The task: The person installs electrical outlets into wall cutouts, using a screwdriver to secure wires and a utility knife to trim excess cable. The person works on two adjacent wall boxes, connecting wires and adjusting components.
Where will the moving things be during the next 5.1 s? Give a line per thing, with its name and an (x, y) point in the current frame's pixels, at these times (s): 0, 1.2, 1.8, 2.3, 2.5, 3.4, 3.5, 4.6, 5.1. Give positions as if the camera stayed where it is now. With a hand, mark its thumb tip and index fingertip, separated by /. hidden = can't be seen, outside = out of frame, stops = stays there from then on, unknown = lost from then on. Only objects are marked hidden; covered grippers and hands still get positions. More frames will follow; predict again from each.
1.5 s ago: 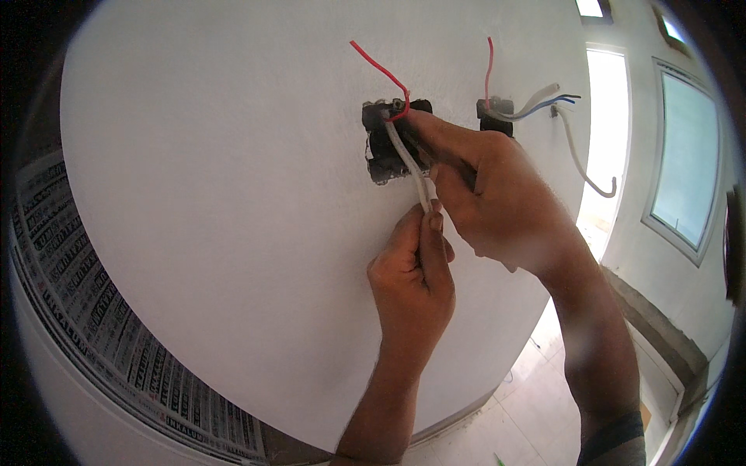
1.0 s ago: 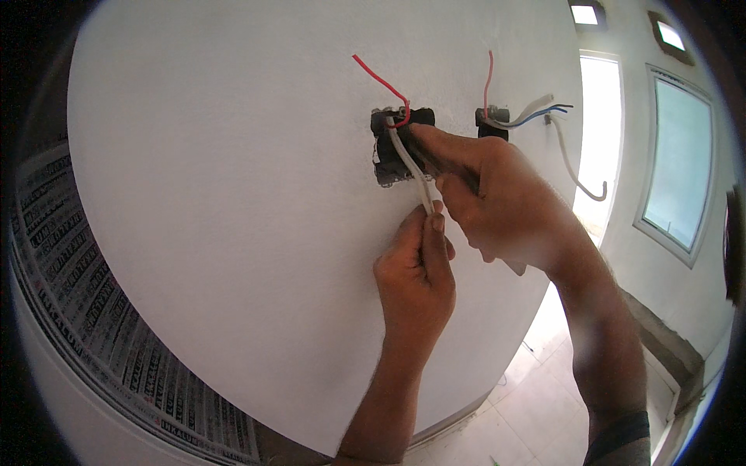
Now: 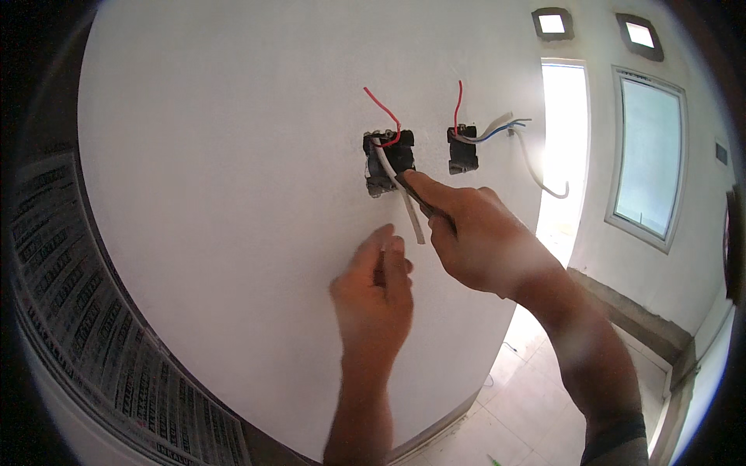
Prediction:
utility knife: (417, 198) (407, 217) (407, 237) (406, 250) (409, 255) (404, 263) (405, 261) (447, 248) (414, 217)
white electrical cable: (402, 192) (397, 207) (395, 189) (393, 188) (394, 186) (392, 188) (393, 186) (368, 185) (383, 185)
left hand: (395, 240)/(394, 232) (383, 194)/(397, 186) (389, 221)/(396, 203) (390, 226)/(396, 205) (388, 224)/(394, 204) (384, 226)/(394, 206) (386, 225)/(396, 205) (386, 236)/(373, 234) (394, 220)/(386, 223)
right hand: (445, 216)/(422, 181) (425, 276)/(421, 211) (423, 293)/(421, 228) (423, 301)/(422, 240) (422, 303)/(423, 244) (414, 306)/(417, 253) (414, 306)/(417, 251) (430, 262)/(428, 267) (403, 226)/(398, 233)

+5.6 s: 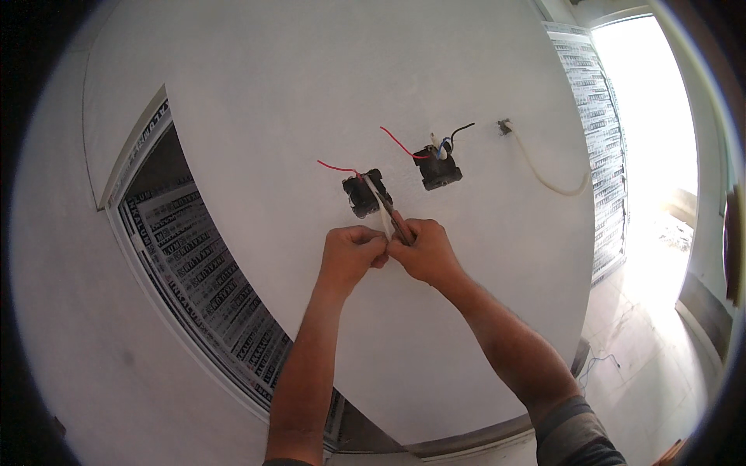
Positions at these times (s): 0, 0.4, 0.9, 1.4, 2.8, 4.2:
utility knife: (401, 227) (401, 228) (407, 229) (408, 231) (407, 222) (408, 204)
white electrical cable: (382, 210) (381, 206) (382, 203) (385, 203) (382, 201) (374, 190)
left hand: (383, 238)/(386, 242) (388, 232)/(387, 244) (382, 232)/(387, 242) (388, 237)/(384, 244) (385, 233)/(385, 232) (376, 221)/(381, 203)
right hand: (392, 244)/(405, 249) (392, 241)/(407, 251) (392, 242)/(403, 250) (396, 247)/(409, 252) (382, 234)/(399, 244) (392, 217)/(390, 222)

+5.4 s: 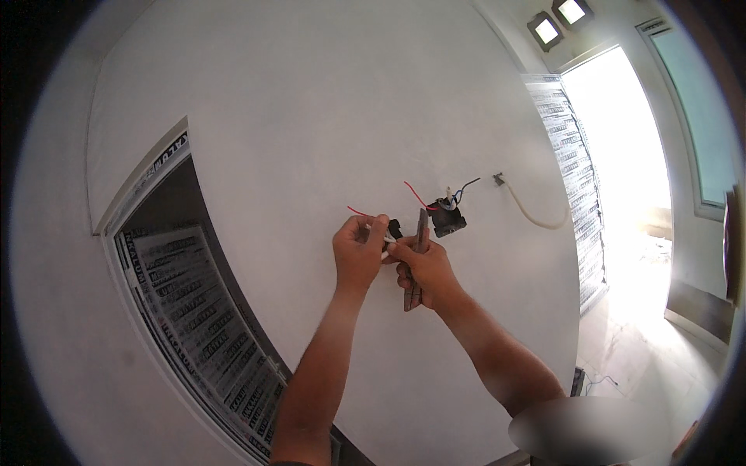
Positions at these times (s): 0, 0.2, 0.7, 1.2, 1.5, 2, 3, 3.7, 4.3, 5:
utility knife: (417, 256) (420, 254) (386, 227) (405, 265) (422, 271) (521, 435) (552, 371) (424, 237) (415, 232) (404, 230)
white electrical cable: (387, 240) (395, 242) (374, 219) (367, 217) (370, 213) (363, 217) stops
left hand: (384, 218)/(382, 230) (399, 229)/(392, 238) (368, 208)/(362, 213) (360, 201)/(352, 209) (363, 200)/(354, 207) (393, 255)/(381, 252) (391, 250)/(383, 243) (394, 253)/(388, 249) (390, 254)/(388, 255) (386, 262)/(385, 266)
right hand: (396, 248)/(396, 250) (397, 247)/(400, 248) (389, 237)/(385, 228) (402, 278)/(401, 265) (413, 276)/(409, 267) (519, 455)/(513, 447) (566, 366)/(555, 371) (455, 245)/(433, 230) (445, 229)/(422, 225) (433, 231)/(416, 222)

